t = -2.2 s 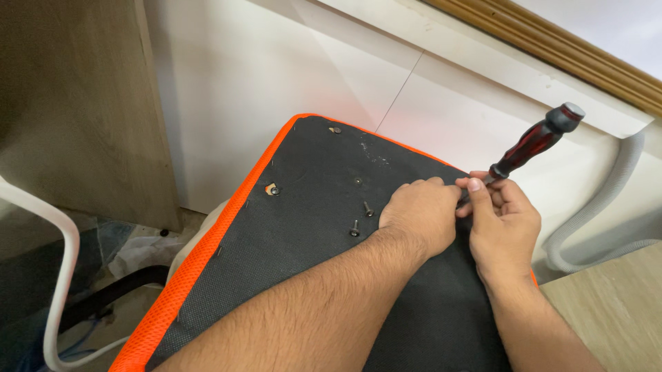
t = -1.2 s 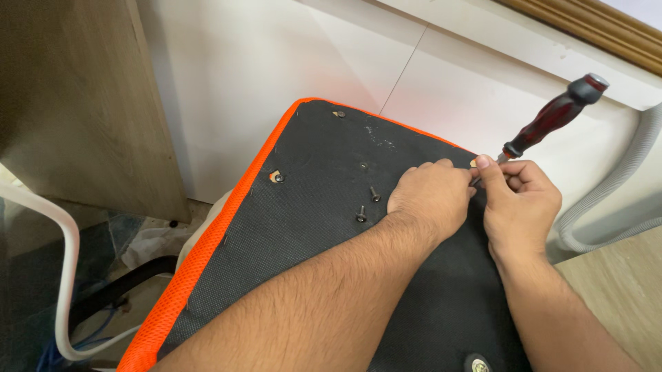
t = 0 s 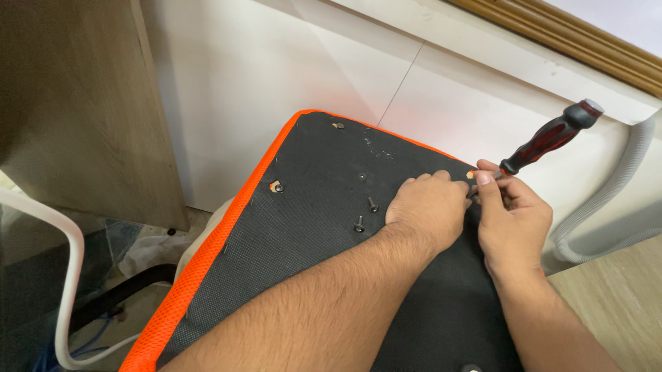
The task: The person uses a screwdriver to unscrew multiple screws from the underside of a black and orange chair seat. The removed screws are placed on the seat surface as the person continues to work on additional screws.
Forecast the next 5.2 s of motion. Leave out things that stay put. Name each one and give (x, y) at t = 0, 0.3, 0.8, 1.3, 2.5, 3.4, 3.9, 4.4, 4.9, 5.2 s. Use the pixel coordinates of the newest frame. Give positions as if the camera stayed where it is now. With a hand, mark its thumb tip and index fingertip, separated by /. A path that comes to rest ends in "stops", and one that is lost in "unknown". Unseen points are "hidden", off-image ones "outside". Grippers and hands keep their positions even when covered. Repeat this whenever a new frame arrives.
left hand: (466, 207)/(454, 200) (465, 207)/(455, 199) (467, 207)/(455, 202) (465, 208)/(453, 202) (468, 204)/(454, 201) (452, 211)/(452, 201) (473, 202)/(460, 202) (455, 208)/(463, 191) (453, 214)/(460, 193) (454, 209)/(465, 192)
right hand: (481, 174)/(475, 185) (480, 174)/(480, 171) (479, 174)/(479, 187) (480, 178)/(472, 188) (479, 178)/(474, 185) (478, 175)/(473, 179) (494, 168)/(512, 167) (510, 170)/(499, 162) (500, 167)/(500, 164) (498, 167)/(499, 163)

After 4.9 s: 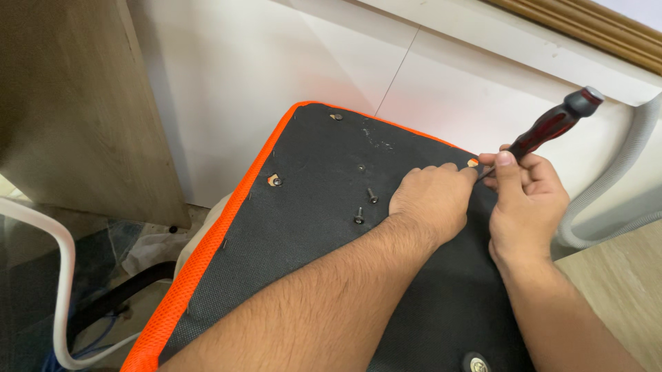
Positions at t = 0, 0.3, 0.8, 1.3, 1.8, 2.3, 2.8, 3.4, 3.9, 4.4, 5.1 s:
left hand: (455, 204)/(462, 183) (456, 199)/(467, 181) (453, 203)/(462, 185) (455, 200)/(458, 189) (468, 195)/(463, 192) (471, 191)/(462, 191) (471, 193)/(462, 183) (472, 195)/(461, 182) (476, 192)/(470, 183) (479, 190)/(468, 183) (462, 193)/(468, 184)

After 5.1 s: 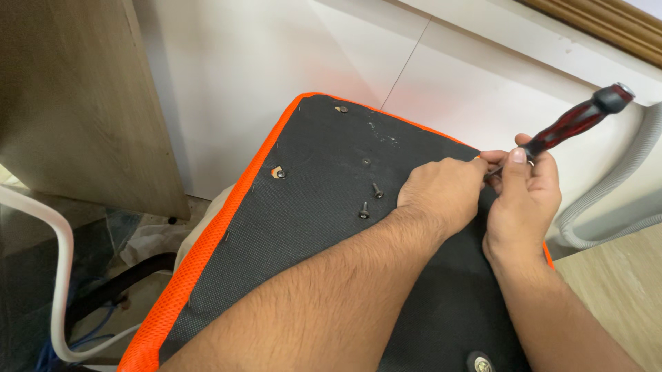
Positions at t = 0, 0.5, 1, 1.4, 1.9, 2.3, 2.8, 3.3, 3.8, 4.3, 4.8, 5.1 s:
red and black screwdriver: (559, 130) (560, 137) (559, 130) (548, 121) (542, 126) (542, 128) (538, 126) (553, 130) (586, 150) (583, 146) (556, 135) (561, 135)
left hand: (466, 188)/(473, 179) (473, 187)/(477, 174) (485, 183)/(485, 166) (479, 183)/(471, 175) (479, 176)/(472, 172) (479, 182)/(475, 179) (470, 191)/(467, 172) (470, 205)/(456, 176) (472, 199)/(456, 180) (458, 202)/(455, 183) (465, 198)/(455, 178) (466, 199)/(454, 179)
right hand: (518, 152)/(516, 140) (513, 147)/(505, 146) (515, 151)/(504, 146) (507, 150)/(487, 151) (492, 151)/(477, 161) (492, 156)/(476, 159) (491, 154)/(474, 161) (494, 157)/(483, 155) (524, 155)/(507, 154) (520, 155)/(504, 157) (500, 156)/(486, 159) (503, 155)/(488, 159)

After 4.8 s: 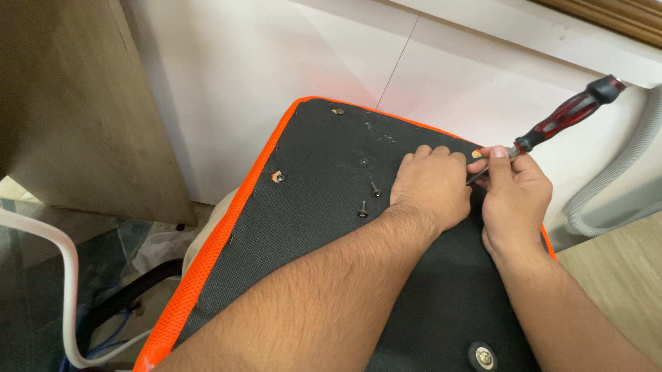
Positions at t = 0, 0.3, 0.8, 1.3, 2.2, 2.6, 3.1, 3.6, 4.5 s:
red and black screwdriver: (553, 124) (558, 124) (563, 123) (562, 122) (536, 117) (526, 110) (534, 114) (541, 112) (553, 119)
right hand: (497, 148)/(484, 152) (500, 147)/(485, 152) (502, 145)/(486, 149) (501, 146)/(486, 151) (482, 148)/(482, 149) (484, 152)/(489, 145) (482, 152)/(494, 151) (489, 151)/(485, 150) (492, 152)/(494, 144)

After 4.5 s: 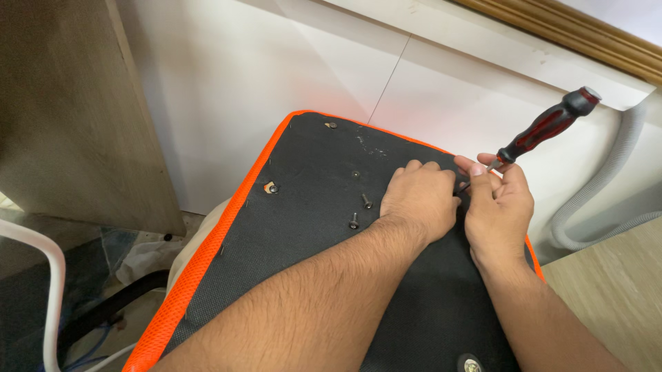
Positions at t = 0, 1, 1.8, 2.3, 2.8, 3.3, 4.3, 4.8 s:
red and black screwdriver: (533, 135) (536, 135) (547, 148) (554, 155) (549, 153) (527, 126) (530, 124) (536, 128)
right hand: (477, 165)/(478, 157) (473, 166)/(462, 157) (476, 165)/(467, 157) (481, 164)/(475, 155) (474, 164)/(475, 176) (471, 165)/(472, 172) (476, 164)/(478, 155) (477, 164)/(481, 158)

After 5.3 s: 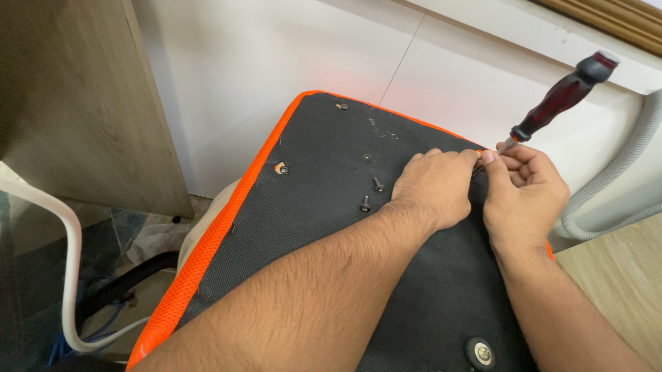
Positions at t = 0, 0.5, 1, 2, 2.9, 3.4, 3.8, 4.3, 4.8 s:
red and black screwdriver: (545, 111) (536, 106) (541, 107) (548, 111) (557, 117) (604, 142) (595, 139) (567, 135) (550, 130)
small dark screw: hidden hidden hidden hidden hidden hidden (441, 147) (376, 131) (374, 149)
left hand: (458, 190)/(466, 168) (459, 187)/(463, 171) (462, 186)/(463, 171) (466, 189)/(463, 176) (460, 189)/(464, 173) (478, 176)/(478, 157) (451, 154)/(447, 144) (374, 138)/(380, 124) (372, 155)/(378, 145)
right hand: (491, 152)/(501, 148) (487, 153)/(495, 147) (487, 153)/(494, 147) (493, 152)/(503, 144) (498, 154)/(497, 148) (542, 151)/(544, 142) (522, 153)/(528, 152) (503, 159)/(502, 158) (491, 159)/(490, 159)

